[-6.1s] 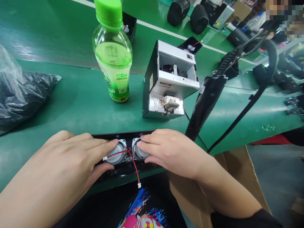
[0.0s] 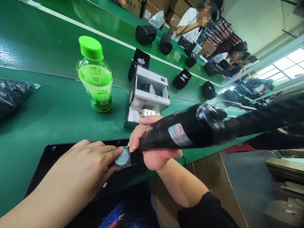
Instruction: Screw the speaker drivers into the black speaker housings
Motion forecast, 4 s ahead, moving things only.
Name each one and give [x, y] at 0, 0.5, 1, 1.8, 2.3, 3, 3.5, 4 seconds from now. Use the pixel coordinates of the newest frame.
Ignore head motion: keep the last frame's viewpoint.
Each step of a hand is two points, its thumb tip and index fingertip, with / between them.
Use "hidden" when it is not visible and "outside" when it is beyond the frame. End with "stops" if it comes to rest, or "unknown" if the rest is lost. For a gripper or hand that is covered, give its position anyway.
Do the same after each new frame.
black electric screwdriver: [177, 130] [193, 122] [233, 80] [216, 174] [199, 170] [189, 200] [218, 199] [221, 81]
left hand: [120, 160]/[122, 160] [119, 163]/[122, 158] [102, 175]/[129, 142] [127, 160]/[136, 150] [130, 158]/[135, 151] [128, 160]/[134, 154] [125, 164]/[129, 165] [123, 187]/[132, 176]
right hand: [179, 158]/[141, 123] [224, 154]/[167, 111] unknown

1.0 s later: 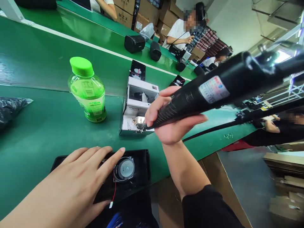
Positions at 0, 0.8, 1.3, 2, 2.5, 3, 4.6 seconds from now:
black electric screwdriver: [202, 95] [198, 179] [185, 175] [176, 206] [202, 202] [192, 96] [148, 134]
left hand: [98, 187]/[124, 151] [123, 170]/[132, 159] [126, 167]/[132, 160] [124, 170]/[130, 162] [121, 174]/[125, 174] [120, 199]/[129, 186] [98, 187]/[109, 178]
right hand: [246, 115]/[161, 94] [207, 172]/[177, 165] [197, 174]/[175, 162] [168, 197]/[149, 197] [196, 197]/[177, 174] [232, 99]/[159, 86] [141, 164]/[107, 137]

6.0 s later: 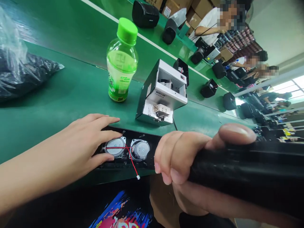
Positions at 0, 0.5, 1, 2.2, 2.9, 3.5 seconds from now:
black electric screwdriver: hidden [182, 169] [165, 178] [132, 203] hidden [260, 75]
left hand: [110, 151]/[120, 139] [113, 153]/[121, 143] [112, 150]/[121, 143] [115, 155]/[119, 146] [109, 154]/[118, 141] [105, 151]/[116, 138]

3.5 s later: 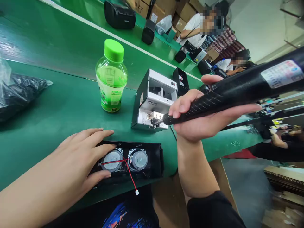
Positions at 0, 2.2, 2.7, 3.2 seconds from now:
black electric screwdriver: [235, 91] [244, 97] [243, 98] [240, 95]

